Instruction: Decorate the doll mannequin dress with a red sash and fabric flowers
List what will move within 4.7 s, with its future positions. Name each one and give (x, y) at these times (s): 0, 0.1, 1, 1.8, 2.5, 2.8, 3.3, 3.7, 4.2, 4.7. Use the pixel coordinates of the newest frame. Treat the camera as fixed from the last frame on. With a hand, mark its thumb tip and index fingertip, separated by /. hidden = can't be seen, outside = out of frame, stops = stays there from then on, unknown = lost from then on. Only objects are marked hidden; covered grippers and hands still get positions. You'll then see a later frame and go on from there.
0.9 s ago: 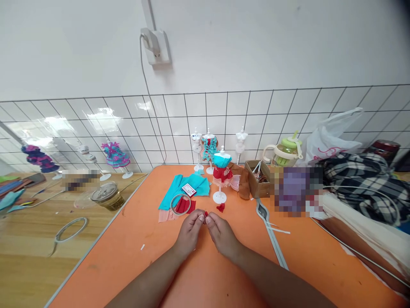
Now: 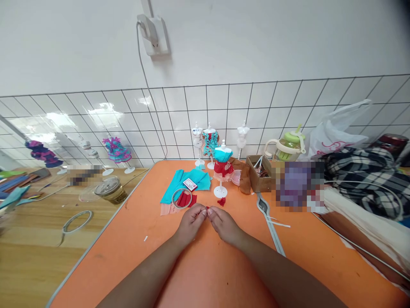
red fabric flower: (207, 209) (207, 209) (206, 209) (206, 209) (205, 211) (202, 204) (204, 199) (218, 209) (214, 211) (215, 223)
black thread snips: hidden hidden hidden hidden hidden hidden (221, 221) (224, 225) (228, 230) (232, 236)
left hand: (206, 211)/(207, 219) (206, 211)/(206, 219) (205, 210)/(206, 220) (205, 210)/(205, 219) (205, 211)/(206, 219) (201, 205)/(206, 207) (205, 210)/(206, 197) (217, 227)/(219, 207) (215, 219)/(215, 217) (217, 226)/(215, 227)
right hand: (209, 210)/(212, 222) (209, 210)/(212, 222) (210, 210)/(209, 221) (209, 209)/(210, 222) (208, 210)/(207, 222) (216, 202)/(216, 210) (224, 223)/(221, 211) (220, 217)/(219, 214) (216, 218)/(216, 216) (220, 223)/(220, 222)

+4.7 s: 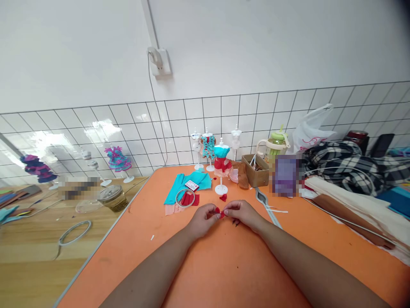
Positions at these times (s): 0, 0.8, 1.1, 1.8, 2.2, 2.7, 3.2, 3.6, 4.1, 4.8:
left hand: (222, 214)/(220, 216) (220, 211)/(222, 211) (221, 211)/(224, 216) (220, 210)/(226, 209) (220, 211)/(222, 214) (219, 209)/(220, 212) (222, 216)/(220, 216) (221, 213)/(220, 215) (220, 212)/(220, 212) (211, 215)/(213, 213)

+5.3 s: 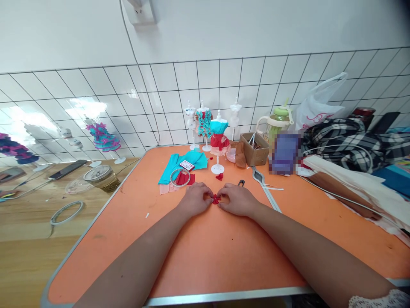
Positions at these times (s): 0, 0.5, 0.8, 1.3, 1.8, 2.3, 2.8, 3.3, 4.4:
red fabric flower: (215, 199) (215, 200) (215, 197) (216, 192) (217, 192) (215, 191) (214, 189) (216, 190) (216, 201)
left hand: (212, 199)/(213, 198) (210, 199)/(213, 199) (212, 195)/(213, 197) (213, 189)/(214, 192) (214, 189)/(215, 188) (214, 188)/(214, 192) (213, 185)/(212, 188) (214, 187)/(214, 190) (215, 197)/(212, 195)
right hand: (219, 203)/(218, 198) (221, 200)/(219, 198) (219, 198)/(217, 196) (219, 190)/(219, 189) (219, 188)/(219, 191) (218, 188)/(217, 187) (218, 187)/(219, 189) (216, 189)/(218, 190) (219, 199)/(218, 197)

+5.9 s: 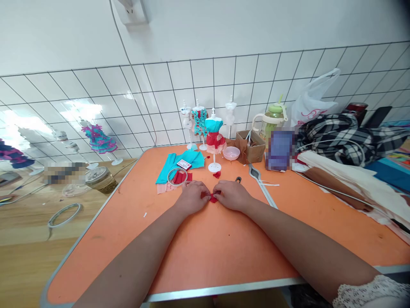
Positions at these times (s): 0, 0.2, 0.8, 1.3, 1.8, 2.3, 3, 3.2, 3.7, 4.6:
red fabric flower: (213, 198) (213, 198) (214, 198) (214, 197) (214, 196) (213, 184) (211, 187) (210, 188) (211, 185) (208, 189)
left hand: (209, 196)/(210, 198) (209, 196)/(210, 198) (207, 186)/(210, 182) (211, 197)/(209, 198) (209, 193)/(209, 194) (204, 179)/(213, 188) (211, 184)/(211, 185) (212, 184)/(211, 187) (210, 181)/(210, 183) (207, 179)/(210, 180)
right hand: (216, 195)/(215, 195) (215, 196)/(215, 197) (217, 187)/(215, 189) (219, 190)/(216, 190) (215, 192)/(214, 189) (224, 183)/(215, 184) (212, 188)/(212, 189) (212, 186)/(213, 187) (215, 182)/(216, 185) (216, 188)/(212, 187)

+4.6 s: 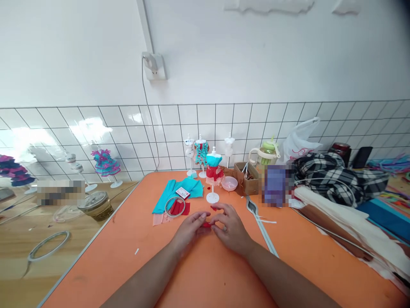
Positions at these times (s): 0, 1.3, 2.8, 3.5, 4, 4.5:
red fabric flower: (207, 225) (217, 159) (211, 163) (215, 161) (220, 164) (214, 158)
doll mannequin in turquoise and red dress: (213, 172) (207, 191) (207, 192) (208, 193) (211, 197) (208, 193)
left hand: (207, 214)/(210, 214) (209, 217)/(210, 222) (203, 218)/(205, 225) (204, 219)/(206, 229) (203, 224)/(204, 234) (202, 220)/(202, 232)
right hand: (215, 224)/(211, 223) (221, 172)/(223, 170) (218, 175)/(226, 175) (222, 171)/(232, 173) (223, 173)/(223, 164) (221, 170)/(224, 160)

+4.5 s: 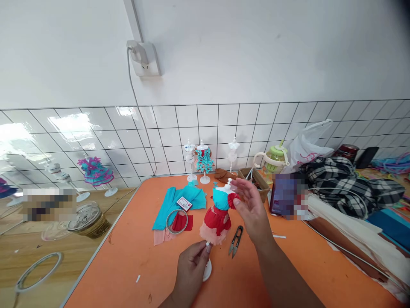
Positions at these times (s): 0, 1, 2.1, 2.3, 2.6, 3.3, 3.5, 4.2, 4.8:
red fabric flower: (233, 200) (230, 201) (224, 167) stops
doll mannequin in turquoise and red dress: (217, 220) (215, 219) (217, 178) stops
gathered red fabric strip: hidden hidden (222, 223) (222, 223) (222, 223) (204, 229) (201, 227) (207, 236) (227, 225)
black thread snips: (236, 240) (236, 240) (245, 238) (246, 237) (245, 239) (243, 250) stops
left hand: (211, 248)/(210, 260) (210, 245)/(211, 251) (218, 193)/(218, 196) (220, 196)/(218, 195) (209, 220)/(205, 216) (204, 234)/(206, 228) (200, 231)/(203, 233) (202, 243)/(201, 250) (198, 238)/(200, 232)
right hand: (234, 198)/(236, 183) (235, 204)/(238, 183) (247, 235)/(236, 232) (248, 235)/(236, 232) (243, 232)/(235, 225) (208, 233)/(208, 235) (207, 230)/(204, 224) (213, 228)/(215, 226) (230, 223)/(227, 227)

